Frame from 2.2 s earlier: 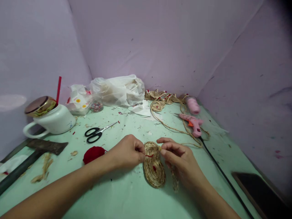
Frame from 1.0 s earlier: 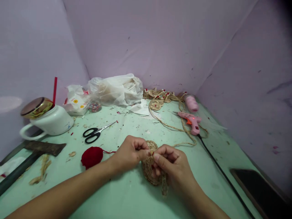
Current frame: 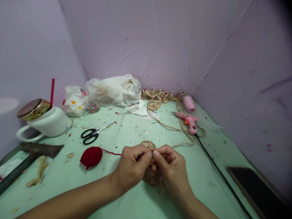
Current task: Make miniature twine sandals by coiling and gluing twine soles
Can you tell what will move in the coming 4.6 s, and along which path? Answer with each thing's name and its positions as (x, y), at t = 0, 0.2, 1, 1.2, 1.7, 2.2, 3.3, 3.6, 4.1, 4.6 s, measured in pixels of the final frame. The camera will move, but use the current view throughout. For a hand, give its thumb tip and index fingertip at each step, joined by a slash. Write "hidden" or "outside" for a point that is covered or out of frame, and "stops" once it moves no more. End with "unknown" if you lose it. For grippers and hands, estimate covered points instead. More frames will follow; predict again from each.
braided jute twine cord: (161, 182) (151, 163) (154, 171) (151, 170) (154, 173) (155, 186) (152, 186) (155, 184) (151, 186) (153, 188)
left hand: (153, 155)/(153, 164) (150, 150)/(148, 159) (150, 156)/(147, 166) (150, 147)/(147, 156) (146, 146)/(143, 153) (145, 153)/(143, 157) (143, 155)/(144, 156) (144, 156)/(143, 157) (145, 155)/(143, 156) (143, 158)/(143, 160)
right hand: (151, 151)/(154, 157) (149, 154)/(147, 156) (151, 149)/(149, 150) (149, 152)/(146, 151) (153, 149)/(151, 147) (150, 157)/(146, 158) (147, 162)/(145, 158) (151, 147)/(150, 156) (147, 167)/(144, 158) (147, 165)/(145, 166)

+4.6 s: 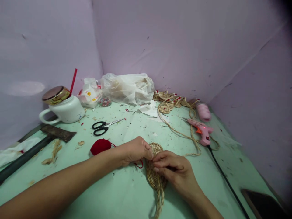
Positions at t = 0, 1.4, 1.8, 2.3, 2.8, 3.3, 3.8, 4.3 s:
braided jute twine cord: (160, 192) (164, 192) (167, 191) (168, 185) (183, 187) (173, 179) (180, 191) (183, 194)
red yarn ball with loose strand: (101, 147) (103, 147) (105, 148) (108, 148) (108, 148) (107, 148) (107, 147) (109, 147)
left hand: (152, 159)/(152, 161) (151, 159)/(151, 161) (157, 168)/(157, 170) (166, 161)/(163, 158) (167, 157)/(165, 156) (155, 150)/(162, 143) (165, 156)/(168, 153) (170, 163)/(166, 164)
right hand: (155, 167)/(155, 168) (156, 164)/(159, 164) (159, 161)/(162, 161) (161, 163)/(164, 155) (166, 157)/(167, 156) (166, 160)/(168, 165) (160, 162)/(163, 163) (161, 170)/(167, 167)

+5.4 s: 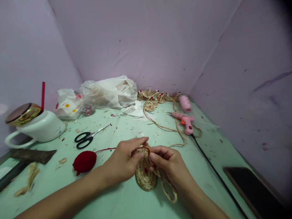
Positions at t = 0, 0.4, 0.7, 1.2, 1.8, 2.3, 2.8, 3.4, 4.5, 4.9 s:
braided jute twine cord: (165, 184) (167, 186) (169, 180) (166, 189) (170, 200) (167, 192) (162, 192) (162, 195) (160, 199) (158, 194)
left hand: (142, 152)/(149, 144) (145, 151)/(145, 157) (142, 154)/(137, 165) (139, 157)/(135, 166) (141, 157)/(143, 162) (146, 167)/(148, 174) (148, 163)/(148, 173) (147, 155)/(147, 159) (149, 161)/(148, 170) (147, 151)/(142, 161)
right hand: (148, 155)/(148, 153) (147, 154)/(147, 154) (153, 148)/(153, 148) (147, 155)/(149, 155) (142, 164)/(149, 172) (149, 154)/(152, 161) (149, 153)/(153, 162) (148, 151)/(151, 167) (151, 154)/(148, 156) (148, 156)/(141, 153)

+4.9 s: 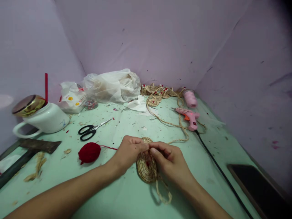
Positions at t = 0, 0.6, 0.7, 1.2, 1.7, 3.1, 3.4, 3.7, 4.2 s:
braided jute twine cord: (160, 186) (165, 171) (166, 178) (157, 196) (155, 181) (158, 185) (160, 185) (160, 184) (161, 187)
red yarn ball with loose strand: (89, 153) (88, 151) (88, 151) (92, 151) (92, 149) stops
left hand: (149, 145)/(144, 155) (134, 133)/(129, 138) (136, 138)/(130, 143) (144, 155)/(139, 158) (146, 157)/(143, 162) (147, 171)/(142, 184) (146, 156)/(147, 166) (144, 164)/(150, 170) (146, 166)/(153, 165)
right hand: (151, 149)/(143, 147) (177, 186)/(180, 205) (178, 184)/(177, 194) (150, 172)/(148, 165) (153, 163)/(150, 168) (150, 165)/(147, 168) (152, 164)/(150, 171) (152, 166)/(152, 173) (151, 168)/(155, 156)

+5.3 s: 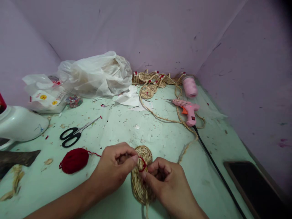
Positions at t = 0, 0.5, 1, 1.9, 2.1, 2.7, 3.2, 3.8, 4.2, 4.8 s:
braided jute twine cord: (147, 204) (147, 207) (142, 210) (149, 202) (148, 203) (147, 203) (148, 203) (150, 205) (150, 207) (152, 210)
left hand: (136, 156)/(136, 160) (144, 165)/(145, 165) (142, 161)/(141, 165) (132, 171)/(131, 178) (131, 173)/(129, 184) (134, 164)/(139, 163) (137, 168)/(142, 175) (135, 183)/(141, 184) (141, 160)/(146, 161) (137, 170)/(144, 177)
right hand: (141, 171)/(147, 177) (140, 173)/(145, 178) (145, 171)/(140, 173) (143, 172)/(145, 172) (140, 171)/(144, 172) (141, 170)/(141, 172) (141, 171)/(146, 172) (144, 174)/(147, 175) (150, 175)/(146, 182) (149, 177)/(143, 178)

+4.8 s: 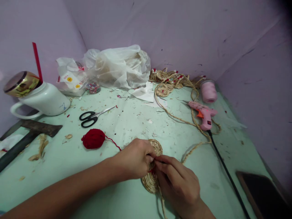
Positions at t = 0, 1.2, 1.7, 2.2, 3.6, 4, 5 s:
braided jute twine cord: (161, 196) (158, 187) (155, 180) (154, 180) (156, 174) (150, 198) (168, 192)
red yarn ball with loose strand: (94, 139) (94, 138) (95, 138) (96, 137) (92, 149) (83, 163) (77, 150)
left hand: (148, 159)/(155, 166) (147, 156)/(147, 164) (149, 163)/(148, 170) (159, 164)/(151, 173) (152, 163)/(144, 170) (155, 159)/(149, 166) (110, 114)/(115, 109)
right hand: (159, 167)/(154, 166) (163, 166)/(162, 171) (170, 168)/(164, 165) (158, 169)/(163, 179) (177, 158)/(176, 186) (156, 168)/(148, 160) (163, 151)/(161, 153)

